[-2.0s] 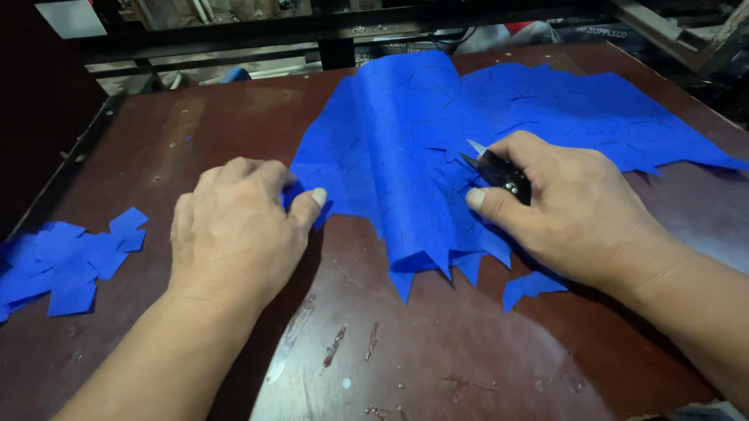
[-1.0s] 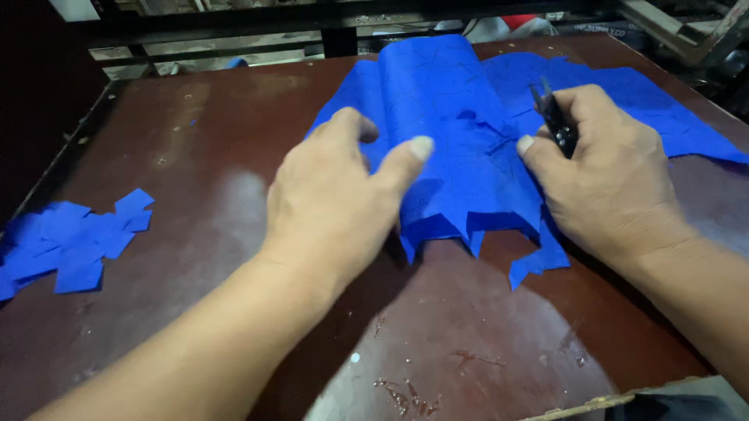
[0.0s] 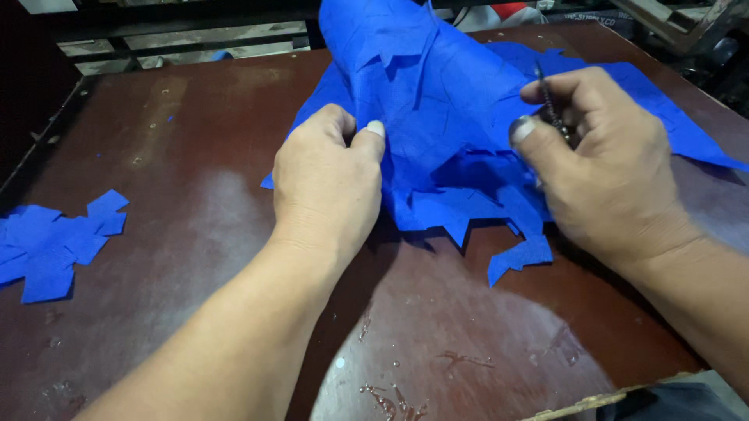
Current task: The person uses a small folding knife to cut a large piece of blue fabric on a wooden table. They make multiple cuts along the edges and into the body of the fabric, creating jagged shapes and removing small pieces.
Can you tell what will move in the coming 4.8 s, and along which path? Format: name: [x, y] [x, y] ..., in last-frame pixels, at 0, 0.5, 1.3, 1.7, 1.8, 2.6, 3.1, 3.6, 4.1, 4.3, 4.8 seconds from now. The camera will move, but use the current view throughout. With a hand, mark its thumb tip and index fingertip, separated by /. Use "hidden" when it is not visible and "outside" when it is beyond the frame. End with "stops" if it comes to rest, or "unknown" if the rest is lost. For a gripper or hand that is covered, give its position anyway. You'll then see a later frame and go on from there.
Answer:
large blue fabric sheet: [456, 117] [441, 118] [444, 109] [440, 105] [433, 101] [437, 105] [412, 104] [431, 109] [426, 108] [433, 107] [426, 115]
black thread snips: [550, 108] [546, 128] [652, 101] [688, 124] [690, 153] [609, 103] [590, 113] [544, 122] [510, 129] [503, 151] [638, 120]
left hand: [373, 126]/[360, 161] [395, 92]/[389, 128] [391, 165]/[378, 181] [438, 144]/[384, 179] [364, 99]/[351, 187] [508, 224]/[425, 50] [445, 158]/[416, 171] [355, 156]/[348, 122] [415, 184]/[383, 180] [373, 170]/[363, 155] [319, 156]/[289, 153]
right hand: [529, 124]/[529, 99] [490, 63]/[531, 41] [604, 103]/[624, 74] [662, 104]/[680, 75] [681, 95]/[698, 71] [556, 119]/[557, 84] [557, 30]/[559, 21] [611, 175]/[604, 165] [481, 165]/[485, 99] [486, 166]/[479, 145] [605, 120]/[586, 117]

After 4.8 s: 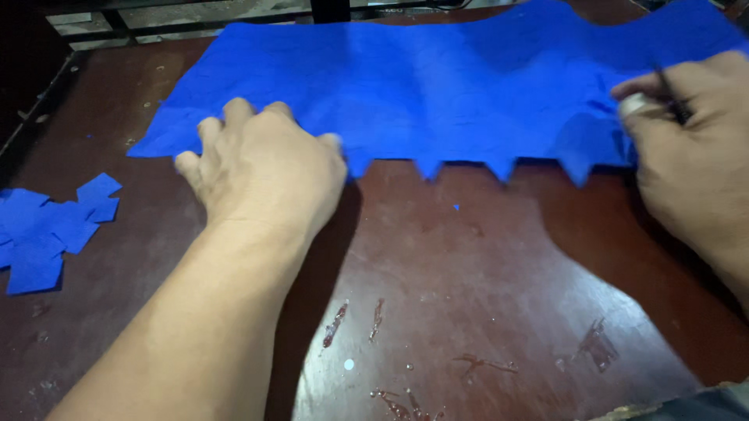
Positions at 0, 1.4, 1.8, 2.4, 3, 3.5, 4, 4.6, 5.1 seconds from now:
large blue fabric sheet: [439, 94] [352, 85] [315, 98] [344, 85] [342, 78] [378, 83] [391, 93] [391, 89] [399, 82]
black thread snips: [675, 99] [637, 115] [601, 102] [547, 81] [522, 86] [608, 79] [699, 71] [664, 124] [637, 141]
left hand: [322, 139]/[290, 135] [395, 151]/[336, 120] [472, 132]/[428, 31] [354, 71]/[391, 53] [399, 68]/[436, 78] [299, 67]/[296, 66] [294, 11]/outside [356, 126]/[352, 150] [465, 117]/[413, 90]
right hand: [637, 100]/[615, 96] [629, 126]/[611, 110] unknown

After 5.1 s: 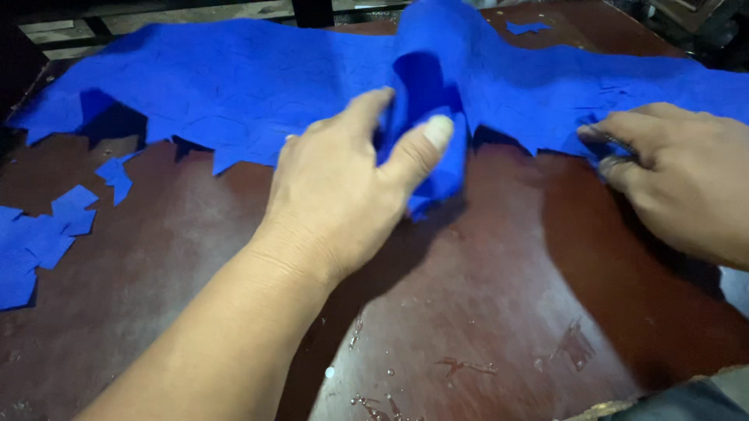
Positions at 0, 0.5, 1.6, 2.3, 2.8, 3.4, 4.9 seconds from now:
large blue fabric sheet: [380, 88] [373, 93] [369, 101] [368, 104] [365, 99] [374, 95] [373, 89]
black thread snips: [614, 143] [593, 150] hidden hidden [628, 116] [663, 127] [591, 135]
left hand: [441, 123]/[393, 96] [478, 140]/[456, 124] [350, 157]/[340, 147] [333, 156]/[324, 149] [439, 182]/[420, 162] [415, 166]/[390, 169] [379, 233]/[335, 151]
right hand: [606, 160]/[579, 132] [589, 167]/[563, 128] [626, 106]/[588, 47] [615, 135]/[586, 106] [609, 130]/[578, 98] [649, 137]/[623, 109] [589, 146]/[563, 118]

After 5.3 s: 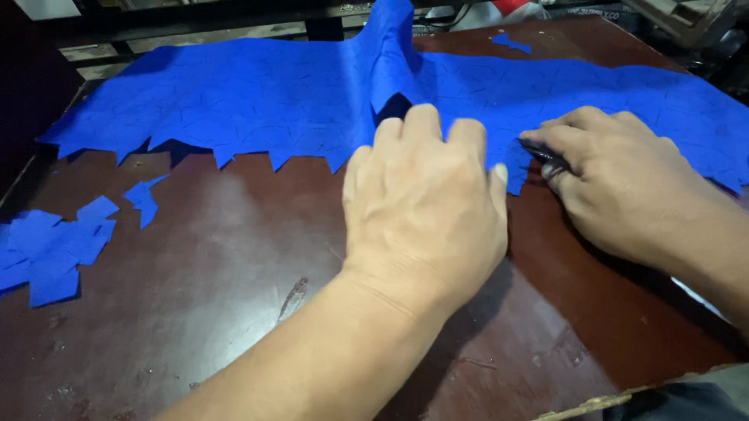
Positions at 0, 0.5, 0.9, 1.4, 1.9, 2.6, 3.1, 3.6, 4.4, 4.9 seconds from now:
large blue fabric sheet: [404, 94] [394, 110] [380, 130] [387, 131] [400, 121] [400, 106] [400, 113] [401, 110] [408, 117] [408, 121]
black thread snips: [544, 153] [557, 162] [626, 110] [556, 176] [536, 160] [627, 95] [551, 231] [536, 236] [544, 239] [542, 231]
left hand: [495, 176]/[458, 159] [379, 153]/[351, 134] [257, 139]/[250, 188] [386, 191]/[341, 184] [477, 196]/[464, 213] [445, 119]/[428, 148] [384, 101]/[398, 111] [439, 136]/[426, 145] [446, 153]/[432, 155] [452, 154]/[440, 162]
right hand: [554, 171]/[522, 139] [558, 170]/[529, 146] [603, 127]/[570, 112] [555, 178]/[530, 151] [548, 171]/[530, 143] [592, 90]/[570, 71] [537, 137]/[489, 174] [513, 162]/[471, 205] [525, 167]/[475, 204] [524, 164]/[486, 191]

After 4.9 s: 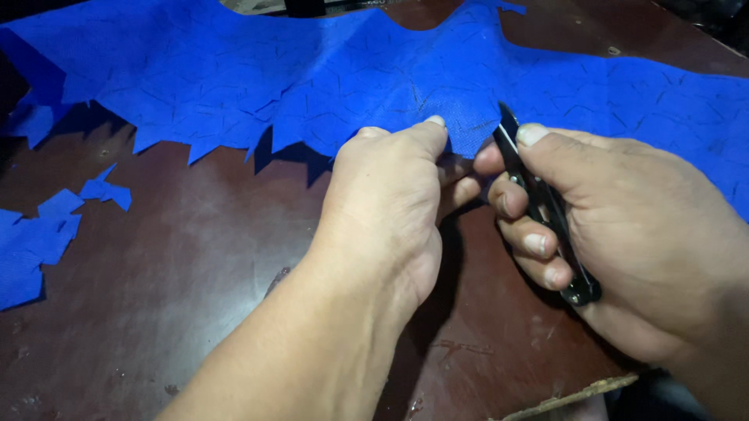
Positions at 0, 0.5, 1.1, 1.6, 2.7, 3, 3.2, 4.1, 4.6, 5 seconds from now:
large blue fabric sheet: [392, 91] [391, 82] [391, 79] [391, 77] [396, 84] [395, 85] [395, 85] [389, 88] [373, 80] [383, 76]
black thread snips: [543, 208] [539, 203] [537, 203] [544, 207] [542, 196] [542, 198] [543, 198] [543, 206] [545, 130] [530, 155]
left hand: [442, 128]/[429, 137] [441, 120]/[414, 138] [444, 126]/[420, 133] [441, 121]/[417, 131] [453, 114]/[434, 140] [453, 113]/[445, 138] [456, 116]/[439, 141] [449, 118]/[431, 144] [414, 123]/[402, 128] [395, 134]/[379, 129]
right hand: [522, 134]/[480, 167] [519, 129]/[483, 161] [520, 132]/[482, 162] [523, 135]/[481, 168] [529, 123]/[496, 152] [523, 130]/[498, 156] [522, 127]/[508, 170] [519, 136]/[494, 176] [515, 74]/[484, 123] [507, 88]/[468, 129]

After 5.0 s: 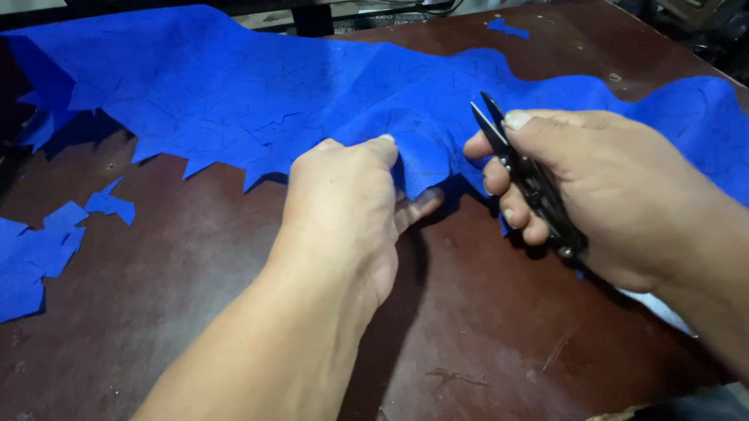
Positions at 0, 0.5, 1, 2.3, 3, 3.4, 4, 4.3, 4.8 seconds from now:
large blue fabric sheet: [386, 103] [366, 108] [363, 111] [361, 118] [361, 119] [359, 119] [354, 120] stops
black thread snips: [530, 181] [519, 183] [523, 201] [502, 193] [496, 194] [487, 191] [476, 185] [498, 181] [502, 135]
left hand: [397, 158]/[380, 154] [404, 151]/[370, 154] [389, 141]/[382, 144] [417, 164]/[397, 161] [420, 167]/[415, 165] [423, 165]/[404, 161] [430, 168]/[417, 174] [426, 165]/[398, 160] [408, 158]/[392, 159]
right hand: [507, 116]/[469, 153] [479, 125]/[450, 170] [475, 153]/[454, 212] [455, 152]/[451, 201] [453, 151]/[454, 196] [441, 149]/[469, 198] [429, 141]/[453, 188] [459, 141]/[469, 193] [452, 111]/[457, 160]

